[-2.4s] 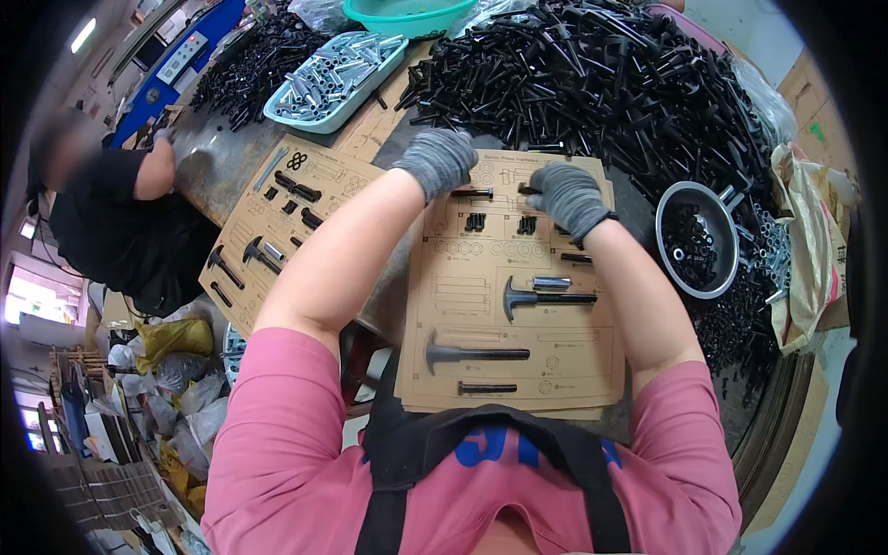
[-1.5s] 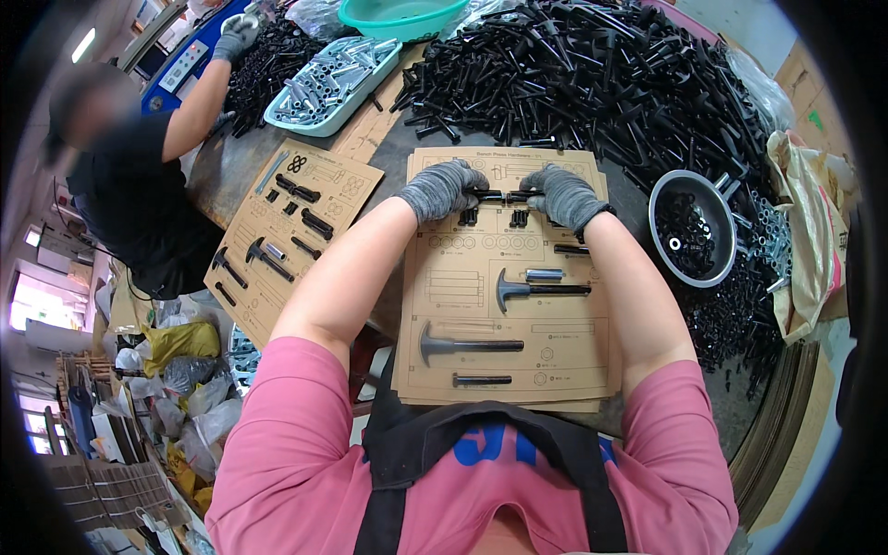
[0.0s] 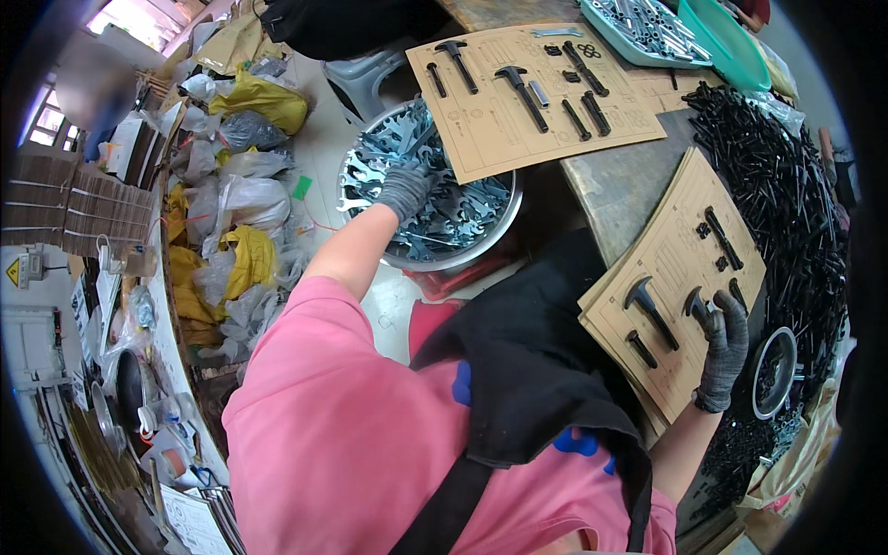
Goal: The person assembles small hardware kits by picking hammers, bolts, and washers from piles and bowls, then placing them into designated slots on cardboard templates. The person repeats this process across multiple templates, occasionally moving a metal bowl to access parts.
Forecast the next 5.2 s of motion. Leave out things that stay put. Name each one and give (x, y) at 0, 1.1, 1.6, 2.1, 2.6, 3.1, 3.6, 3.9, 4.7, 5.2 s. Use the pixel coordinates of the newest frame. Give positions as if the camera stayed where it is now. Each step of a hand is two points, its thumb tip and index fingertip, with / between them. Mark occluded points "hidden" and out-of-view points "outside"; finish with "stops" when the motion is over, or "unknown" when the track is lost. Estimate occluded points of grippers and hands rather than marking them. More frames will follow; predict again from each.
flat silver wrench: hidden hidden hidden hidden hidden hidden hidden hidden (532, 160) (628, 187)
left hand: (428, 191)/(433, 176) (454, 197)/(464, 184) (423, 191)/(419, 184) (408, 192)/(411, 178) (428, 194)/(428, 190) (437, 208)/(441, 197) (429, 196)/(429, 190) (424, 184)/(424, 178) (546, 160)/(554, 140) (638, 198)/(640, 190)
right hand: (715, 315)/(721, 298) (713, 259)/(713, 247) (711, 319)/(716, 301) (723, 288)/(722, 268) (708, 230)/(708, 212) (694, 229)/(687, 207) (644, 173)/(643, 163) (628, 161)/(628, 153) (561, 231)/(548, 222) (632, 251)/(595, 246)

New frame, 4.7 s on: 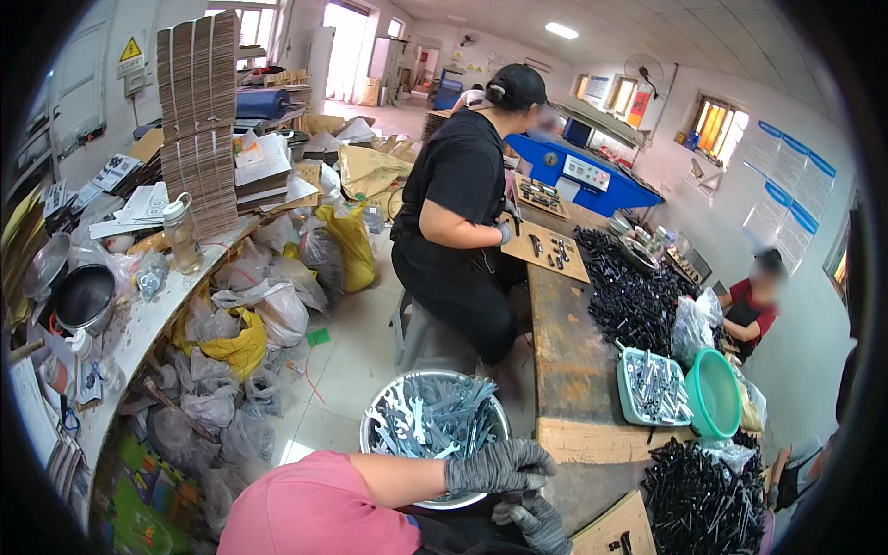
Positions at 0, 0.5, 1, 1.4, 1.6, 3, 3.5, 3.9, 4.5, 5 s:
flat silver wrench: (533, 479) (578, 511) (615, 551) (609, 507) (613, 507) (611, 512) (628, 518) (639, 528) stops
bunch of black washers: hidden hidden hidden hidden hidden (647, 541) (625, 521) stops
left hand: (542, 483)/(551, 472) (581, 519)/(584, 514) outside/(621, 548) (612, 510)/(613, 500) (608, 517)/(609, 500) (614, 506)/(614, 501) (624, 503)/(634, 498) (623, 515)/(628, 513) stops
right hand: (517, 520)/(509, 510) (562, 544)/(538, 535) outside outside outside (646, 540)/(648, 535) (632, 523)/(634, 518) (633, 532)/(632, 526) (629, 526)/(630, 522) (627, 526)/(628, 522)

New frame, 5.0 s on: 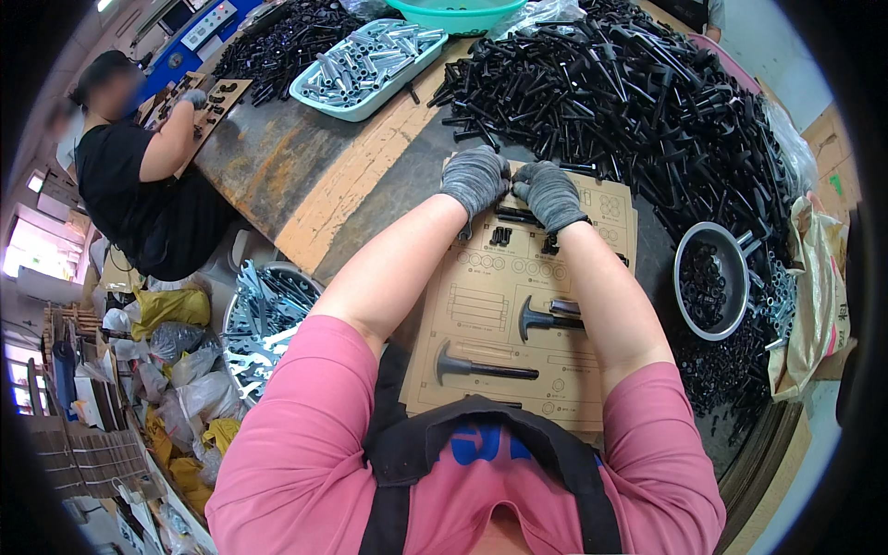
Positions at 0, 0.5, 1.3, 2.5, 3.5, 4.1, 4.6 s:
printed cardboard template: (518, 293) (518, 293) (528, 294) (515, 290) (370, 263) (324, 230) (298, 201)
bunch of black washers: (511, 186) (300, 137) stops
left hand: (503, 185)/(503, 176) (475, 174)/(470, 165) (418, 415)/(406, 353) (401, 377)/(409, 367) (306, 342)/(319, 321) (248, 293)/(258, 282) (231, 259)/(230, 255)
right hand: (516, 187)/(516, 181) (619, 288)/(620, 275) (624, 324)/(628, 302) (620, 325)/(616, 296) (457, 310)/(445, 276) (488, 319)/(478, 287) (539, 339)/(532, 308)

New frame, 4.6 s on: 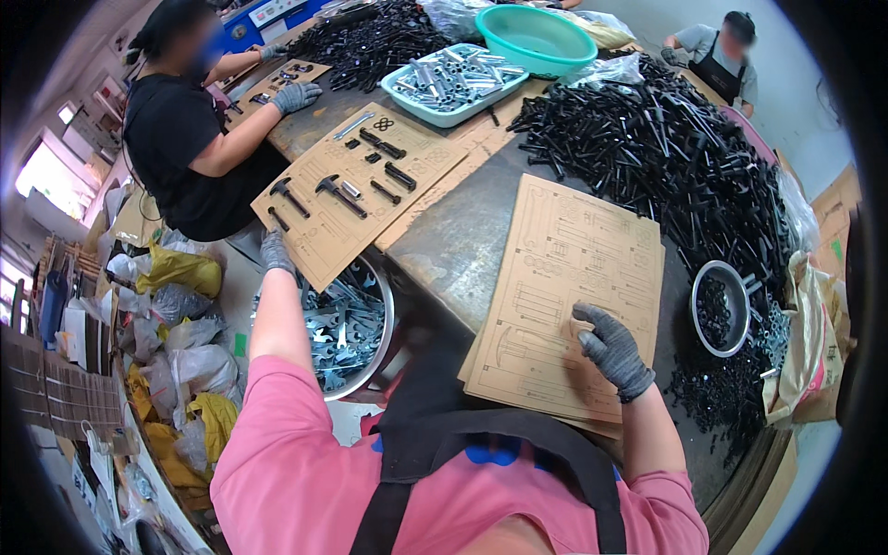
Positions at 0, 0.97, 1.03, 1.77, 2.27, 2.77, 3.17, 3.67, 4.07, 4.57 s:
bunch of black bolts: hidden hidden hidden (531, 151) (531, 166) (582, 236) (574, 239) (596, 244) (597, 247) (589, 246)
left hand: (278, 228)/(275, 225) (540, 172)/(550, 144) (541, 172)/(550, 147) (522, 161)/(518, 145) (518, 168)/(516, 152) (561, 234)/(564, 220) (546, 237)/(561, 220) (559, 238)/(569, 234) (567, 245)/(569, 240) (552, 243)/(554, 227)
right hand: (581, 339)/(578, 312) (571, 282)/(569, 269) (570, 283)/(568, 271) (567, 286)/(565, 273) (569, 283)/(566, 272) (574, 242)/(586, 219) (591, 258)/(588, 244) (615, 252)/(615, 238) (602, 255)/(605, 245) (602, 262)/(603, 244)

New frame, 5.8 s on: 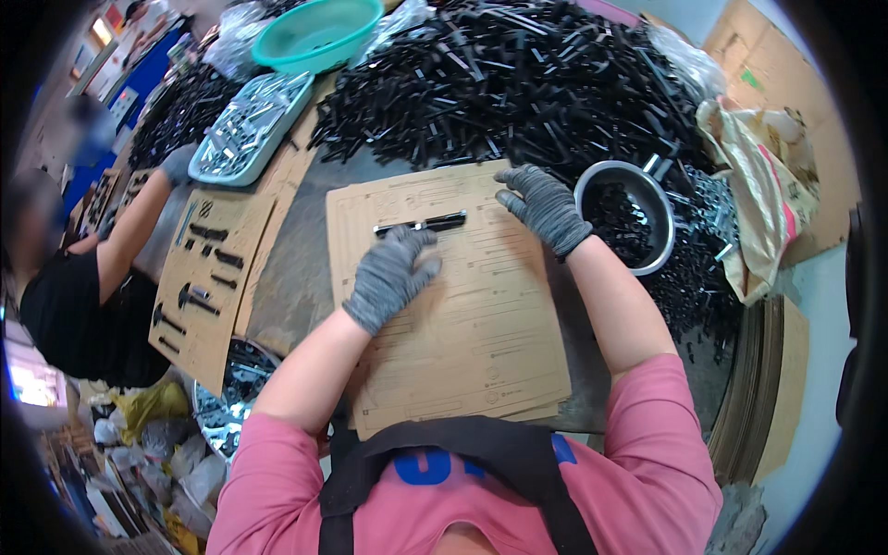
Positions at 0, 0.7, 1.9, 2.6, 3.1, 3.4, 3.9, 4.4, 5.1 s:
black hammer-shaped T-bolt: hidden hidden (677, 163) (562, 259) (575, 272) (540, 288) (468, 313) stops
black hammer-shaped T-bolt: hidden hidden (718, 147) (475, 280) (493, 306) (497, 324) (435, 368) (410, 376) (408, 379)
left hand: (434, 263)/(429, 239) (442, 280)/(439, 269) (450, 275)/(447, 263) (483, 282)/(488, 254) (494, 307)/(490, 292) (505, 314)/(505, 286) (439, 371)/(440, 346) (375, 379)/(377, 362) (347, 293)/(345, 278)
right hand: (499, 196)/(499, 179) (652, 131)/(645, 106) (700, 189)/(706, 172) (554, 305)/(559, 285) (566, 325)/(574, 306) (537, 350)/(542, 334) (508, 346)/(504, 323) (471, 365)/(469, 351) (668, 257)/(673, 243)

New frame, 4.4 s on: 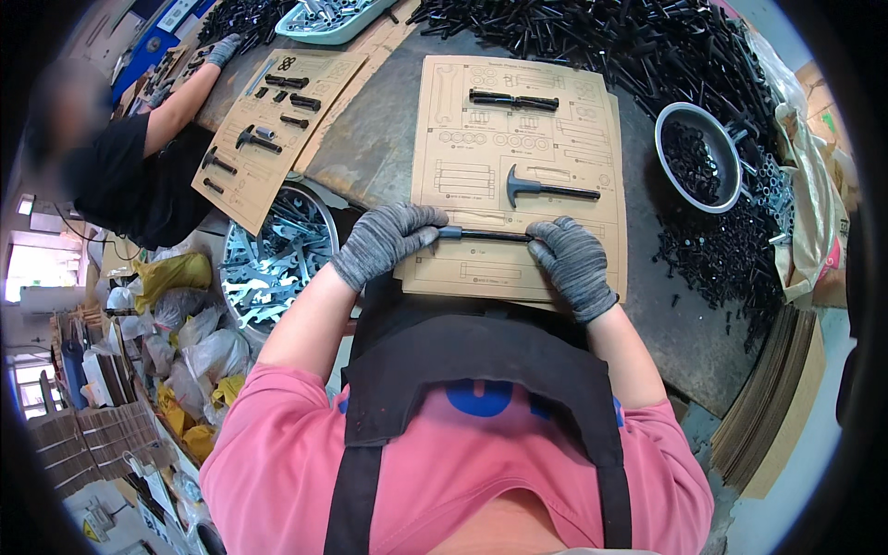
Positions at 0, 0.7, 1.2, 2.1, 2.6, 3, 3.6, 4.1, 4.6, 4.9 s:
left hand: (434, 234)/(439, 220) (424, 149)/(425, 136) (423, 152)/(424, 141) (435, 151)/(437, 139) (431, 150)/(432, 138) (415, 149)/(415, 137) (406, 145)/(407, 134) stops
right hand: (534, 247)/(534, 233) (730, 215)/(737, 205) (770, 214)/(778, 208) (570, 177)/(566, 165) (580, 173)/(577, 160) (750, 285)/(754, 281) (742, 297)/(763, 311) (740, 295)/(763, 304) (735, 324)/(745, 319) (739, 330)/(745, 325)

